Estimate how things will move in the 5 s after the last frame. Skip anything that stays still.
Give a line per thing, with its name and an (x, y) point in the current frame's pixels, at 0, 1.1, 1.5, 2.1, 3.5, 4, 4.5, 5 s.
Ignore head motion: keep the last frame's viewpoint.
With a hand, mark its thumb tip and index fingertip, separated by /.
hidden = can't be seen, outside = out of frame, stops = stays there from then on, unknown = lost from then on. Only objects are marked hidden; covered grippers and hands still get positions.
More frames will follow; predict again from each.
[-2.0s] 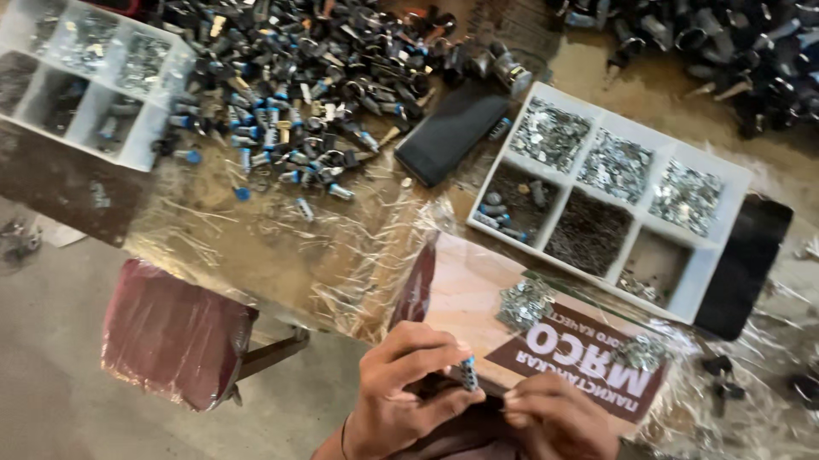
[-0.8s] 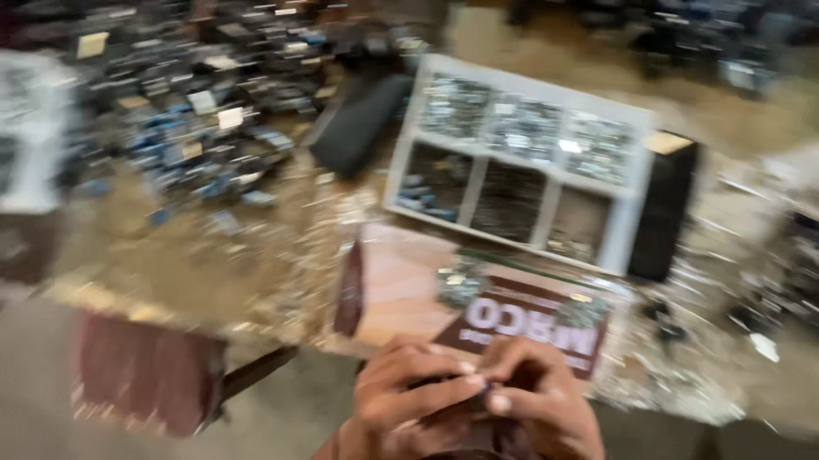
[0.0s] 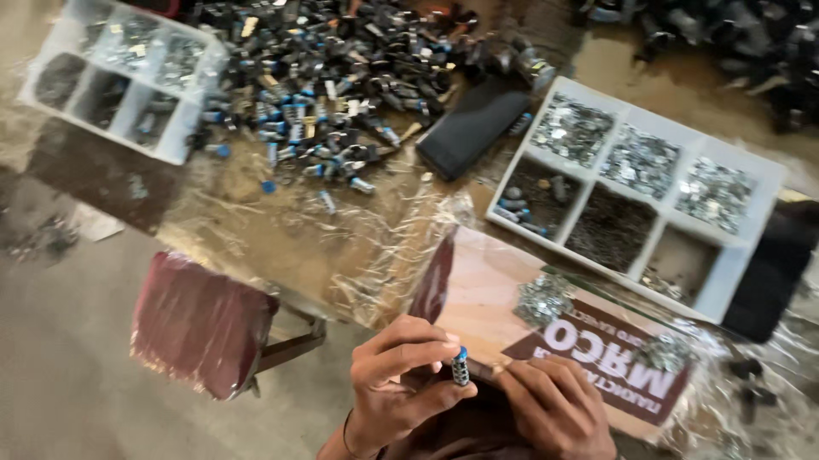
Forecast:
lock cylinder with blue cap: (461, 367) (536, 414) (539, 414) (539, 414) (564, 388) (562, 371) (526, 362) (478, 357)
left hand: (471, 388)/(455, 349) (539, 438)/(538, 389) (542, 436)/(541, 390) (537, 429)/(545, 392) (560, 406)/(572, 385) (556, 387)/(571, 372) (508, 369)/(515, 353) (464, 358)/(475, 350)
right hand: (509, 387)/(508, 373) (546, 415)/(566, 411) (547, 415)/(569, 413) (546, 413)/(556, 403) (563, 404)/(568, 388) (557, 385)/(562, 376) (568, 392)/(572, 379) (529, 387)/(541, 382)

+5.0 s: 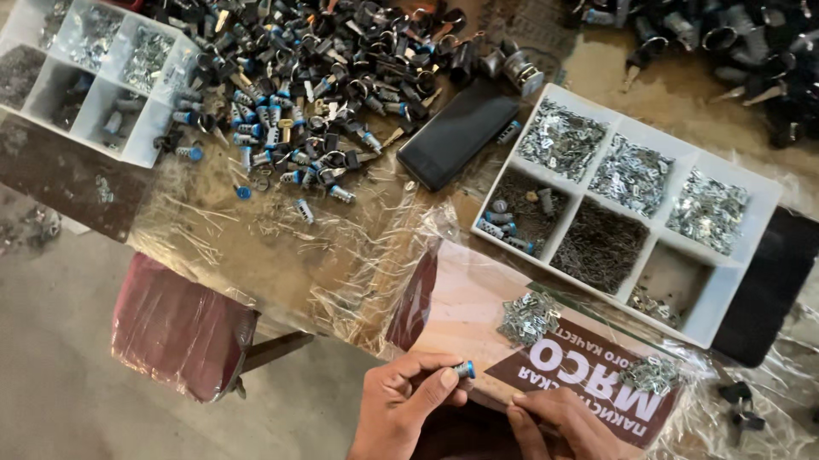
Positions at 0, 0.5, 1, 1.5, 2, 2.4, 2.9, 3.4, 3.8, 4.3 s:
lock cylinder with blue cap: (462, 371) (483, 389) (491, 390) (514, 404) (510, 391) (512, 360) (510, 358) (511, 357) (520, 370) (523, 370)
left hand: (447, 372)/(459, 363) (469, 394)/(478, 380) (474, 395)/(475, 377) (505, 416)/(505, 382) (506, 408)/(520, 374) (511, 377)/(509, 337) (515, 371)/(504, 337) (516, 368)/(508, 335) (516, 377)/(519, 348) (507, 371)/(515, 349)
right hand: (513, 400)/(525, 395) (495, 399)/(503, 381) (506, 406)/(509, 389) (535, 413)/(535, 401) (566, 355)/(582, 344) (596, 237)/(606, 230) (624, 226)/(636, 224) (630, 244)/(643, 238) (537, 373)/(546, 355) (544, 384)/(554, 355)

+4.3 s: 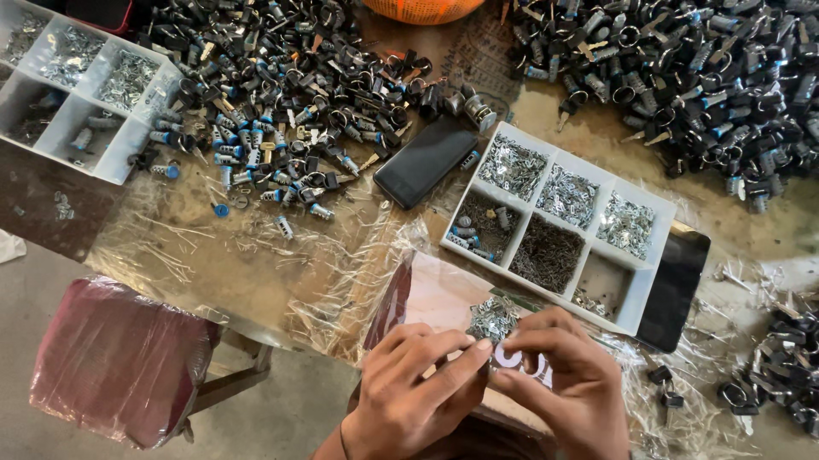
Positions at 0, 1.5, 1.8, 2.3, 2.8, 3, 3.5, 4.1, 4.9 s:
lock cylinder with blue cap: (488, 362) (526, 435) (531, 436) (536, 441) (525, 439) (524, 440) (526, 453) (440, 388) (461, 411)
left hand: (474, 366)/(481, 341) (525, 452)/(525, 412) (524, 454)/(532, 415) (534, 455)/(545, 420) outside/(545, 423) (525, 449)/(548, 421) outside/(536, 431) (442, 408)/(433, 367) (463, 427)/(459, 390)
right hand: (505, 379)/(512, 352) (541, 442)/(558, 435) (537, 448)/(545, 434) (535, 444)/(550, 438) (523, 455)/(531, 439) (520, 452)/(530, 439) (534, 448)/(527, 434) (475, 396)/(500, 365) (491, 448)/(497, 417)

